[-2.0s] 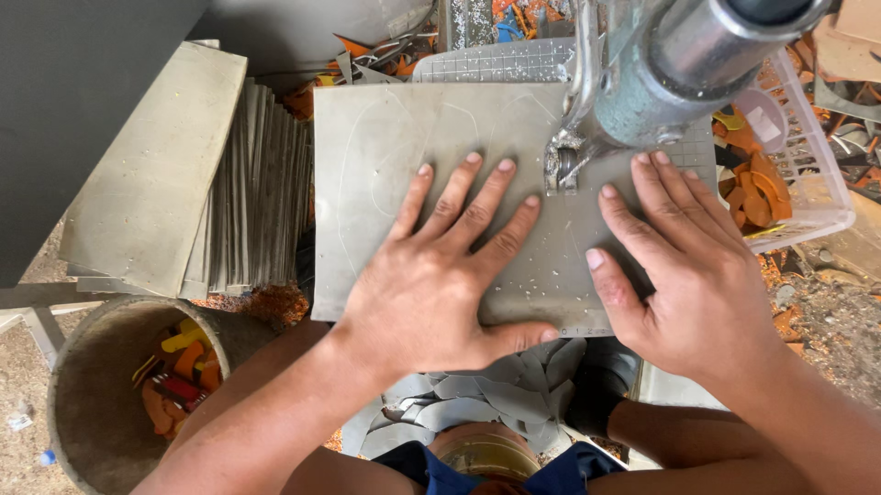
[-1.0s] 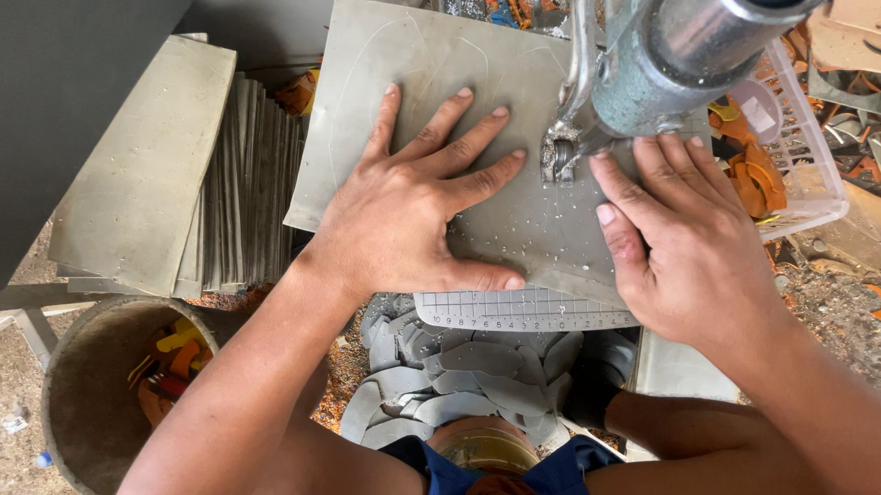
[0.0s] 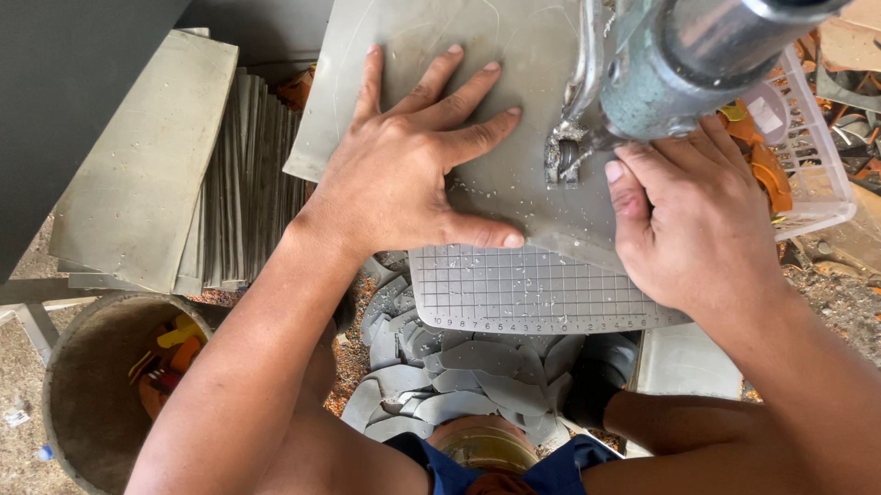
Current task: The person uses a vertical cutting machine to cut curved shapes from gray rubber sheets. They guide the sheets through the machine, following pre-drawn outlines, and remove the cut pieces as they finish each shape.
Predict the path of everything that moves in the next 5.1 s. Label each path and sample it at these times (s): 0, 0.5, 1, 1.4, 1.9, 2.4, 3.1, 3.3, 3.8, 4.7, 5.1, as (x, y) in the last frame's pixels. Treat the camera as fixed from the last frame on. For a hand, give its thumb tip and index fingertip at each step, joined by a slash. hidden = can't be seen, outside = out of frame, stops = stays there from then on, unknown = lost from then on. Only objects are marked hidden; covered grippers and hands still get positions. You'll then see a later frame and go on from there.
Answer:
gray rubber sheet with drawn outlines: (502, 110) (516, 84) (525, 69) (535, 64) (554, 62) (581, 65) (655, 101) (678, 103) (734, 133) (741, 137) (742, 130)
left hand: (515, 257)/(510, 117) (505, 231)/(490, 100) (494, 196)/(477, 87) (494, 172)/(469, 74) (521, 214)/(480, 149) (517, 167)/(494, 102) (567, 251)/(518, 229) (557, 236)/(524, 204) (498, 213)/(516, 183) (484, 187)/(513, 176) (485, 170)/(513, 157)
right hand: (615, 166)/(614, 150) (615, 156)/(617, 153) (616, 162)/(621, 159) (618, 159)/(630, 151) (630, 216)/(623, 147) (620, 214)/(645, 152) (603, 220)/(656, 138) (596, 213)/(656, 141) (628, 269)/(664, 198) (598, 253)/(641, 190) (599, 240)/(639, 179)

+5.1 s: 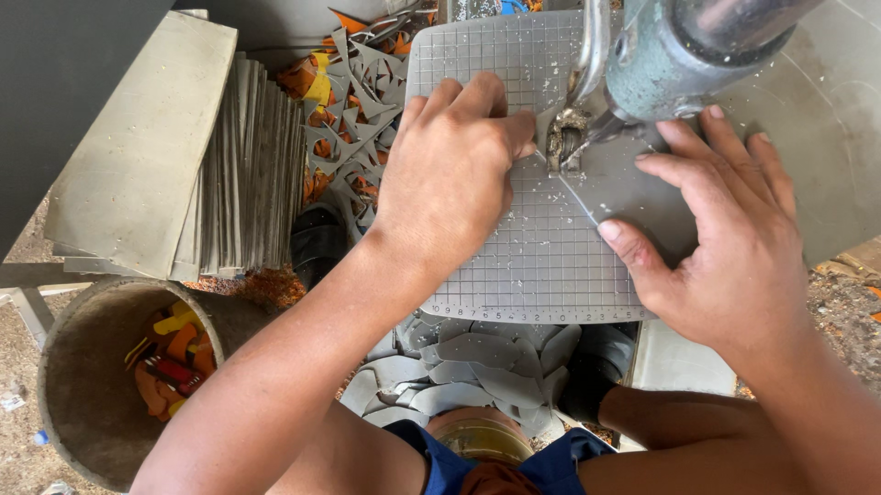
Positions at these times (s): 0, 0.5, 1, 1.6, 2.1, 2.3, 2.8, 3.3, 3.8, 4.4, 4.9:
gray rubber sheet with drawn outlines: (757, 117) (780, 94) (579, 23) (481, 78) (443, 157) (445, 157) (444, 169) (447, 153) (450, 138) (445, 118) (442, 99)
curved gray rubber cutout: hidden hidden (638, 192) (538, 361) stops
left hand: (493, 157)/(521, 144) (504, 110)/(532, 99) (437, 133)/(460, 75) (479, 302)/(535, 272) (507, 278)/(496, 233) (513, 296)/(504, 246) (536, 304)/(518, 250) (534, 293)/(522, 239) (531, 283)/(518, 230) (529, 264)/(518, 207) (529, 245)/(521, 190)
right hand: (607, 229)/(650, 167) (610, 203)/(644, 147) (636, 271)/(667, 223) (560, 297)/(553, 244) (623, 295)/(632, 248) (626, 305)/(642, 272) (639, 302)/(656, 267) (635, 303)/(656, 265) (622, 284)/(647, 256) (623, 260)/(642, 238) (623, 244)/(641, 221)

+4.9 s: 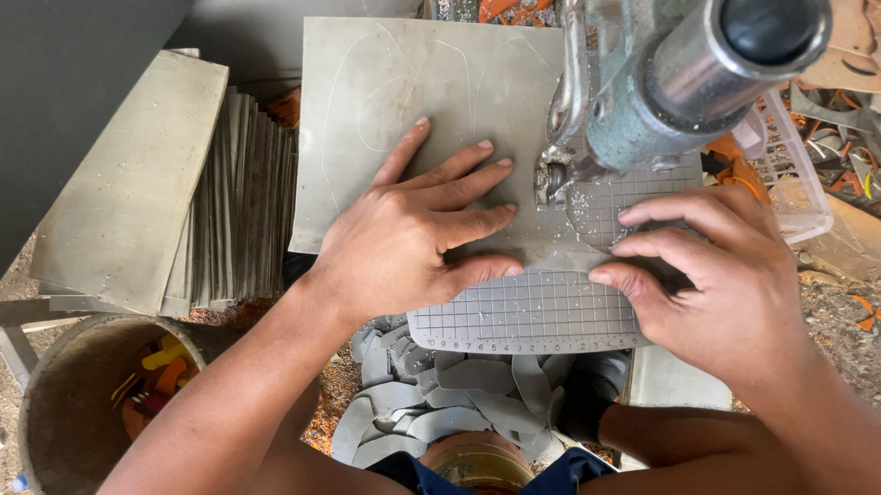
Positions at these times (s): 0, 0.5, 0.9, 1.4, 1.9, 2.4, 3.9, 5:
gray rubber sheet with drawn outlines: (427, 140) (423, 131) (419, 129) (404, 145) (391, 192) (394, 205) (403, 207) (574, 375)
left hand: (515, 278)/(505, 224) (515, 265)/(507, 210) (518, 252)/(510, 197) (524, 245)/(508, 191) (512, 264)/(511, 195) (534, 250)/(516, 182) (614, 259)/(512, 121) (551, 484)/(533, 328)
right hand: (605, 274)/(621, 253) (601, 252)/(624, 231) (601, 239)/(625, 218) (623, 209)/(621, 194) (610, 183)/(626, 143) (637, 105)/(648, 86) (685, 56)/(700, 44) (561, 356)/(556, 281)

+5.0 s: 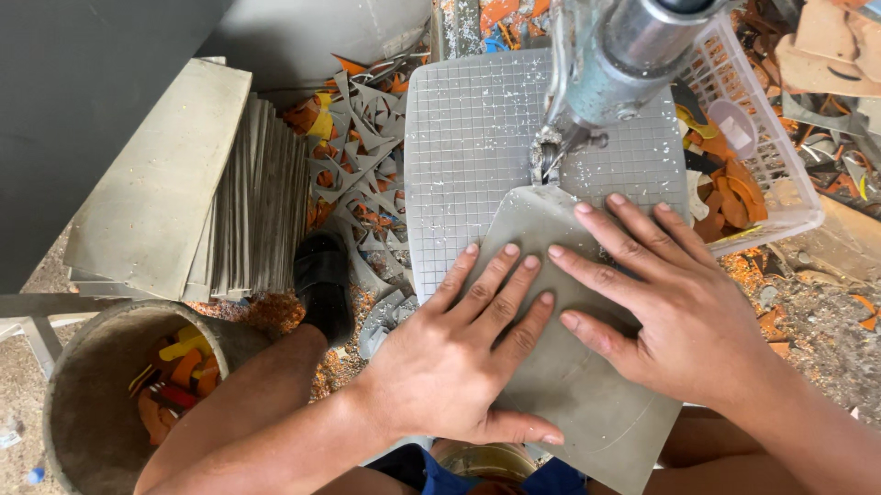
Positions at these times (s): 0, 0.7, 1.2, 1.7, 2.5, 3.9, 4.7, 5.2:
gray rubber sheet with drawn outlines: (578, 337) (577, 314) (580, 297) (585, 279) (589, 256) (620, 212) (604, 202) (598, 184)
left hand: (557, 438)/(539, 293) (568, 400)/(549, 275) (568, 353)/(551, 255) (561, 327)/(549, 237) (543, 279)/(530, 188) (608, 238)/(523, 140) (520, 323)/(502, 188) (528, 302)/(511, 166)
right hand: (565, 321)/(560, 251) (577, 293)/(576, 236) (591, 265)/(593, 219) (593, 245)/(594, 204) (596, 213)/(597, 176) (640, 111)/(647, 98) (588, 320)/(624, 216) (597, 310)/(630, 198)

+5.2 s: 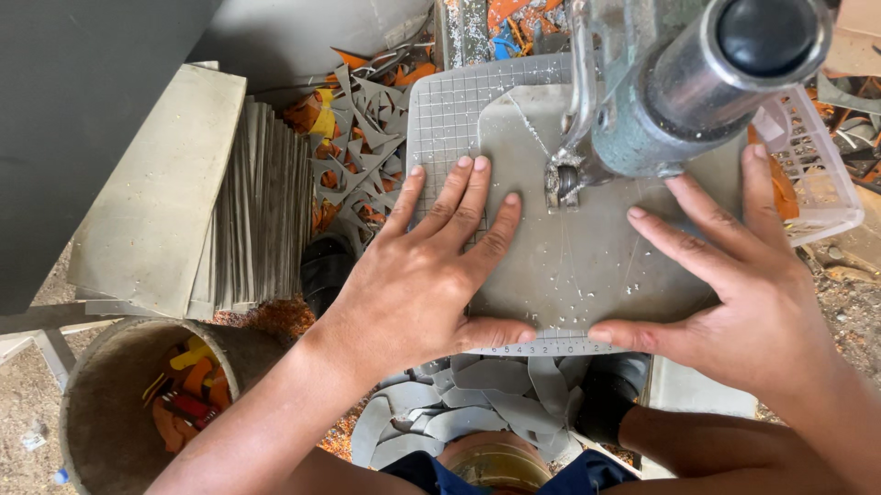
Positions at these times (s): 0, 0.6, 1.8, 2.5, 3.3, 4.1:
gray rubber sheet with drawn outlines: (606, 213) (603, 182) (571, 123) (547, 100) (503, 83) (441, 134)
left hand: (531, 343)/(511, 196) (530, 316)/(509, 164) (555, 264)/(505, 135) (532, 245)/(504, 132) (552, 249)/(499, 128) (570, 242)/(522, 129)
right hand: (606, 344)/(641, 226) (604, 311)/(643, 192) (618, 235)/(655, 140) (616, 188)/(641, 126) (672, 107)/(694, 78) (578, 272)/(588, 230)

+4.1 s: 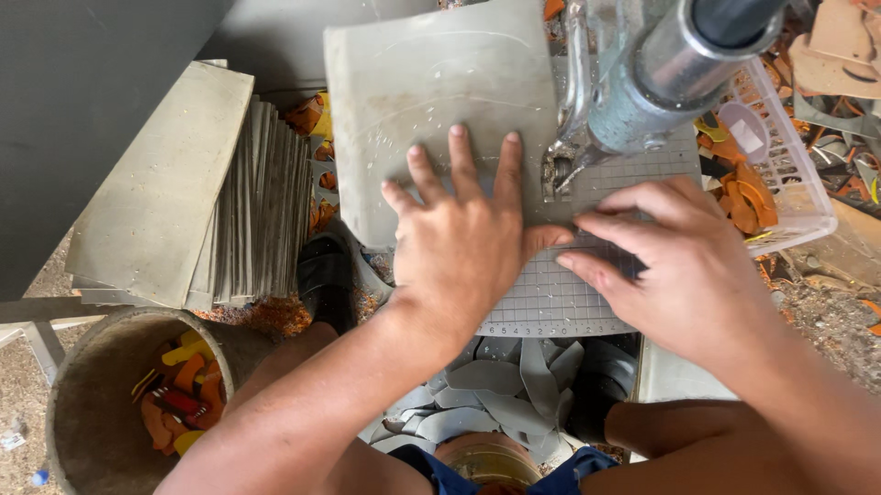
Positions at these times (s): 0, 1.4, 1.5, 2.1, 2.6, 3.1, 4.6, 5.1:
gray rubber sheet with drawn outlines: (443, 131) (419, 169) (418, 169) (415, 151) (413, 141) (488, 82) (627, 198) (624, 189)
curved gray rubber cutout: hidden hidden hidden hidden (510, 177) (480, 253) hidden hidden
left hand: (563, 238)/(520, 129) (501, 276)/(522, 240) (502, 272)/(523, 236) (504, 253)/(521, 219) (510, 235)/(526, 206) (488, 307)/(461, 257) (512, 309)/(516, 267) (519, 300)/(520, 257)
right hand: (570, 267)/(581, 227) (609, 199)/(594, 175) (608, 195)/(598, 171) (621, 173)/(597, 169) (616, 167)/(606, 145) (639, 225)/(649, 208) (581, 330)/(601, 213) (591, 319)/(605, 202)

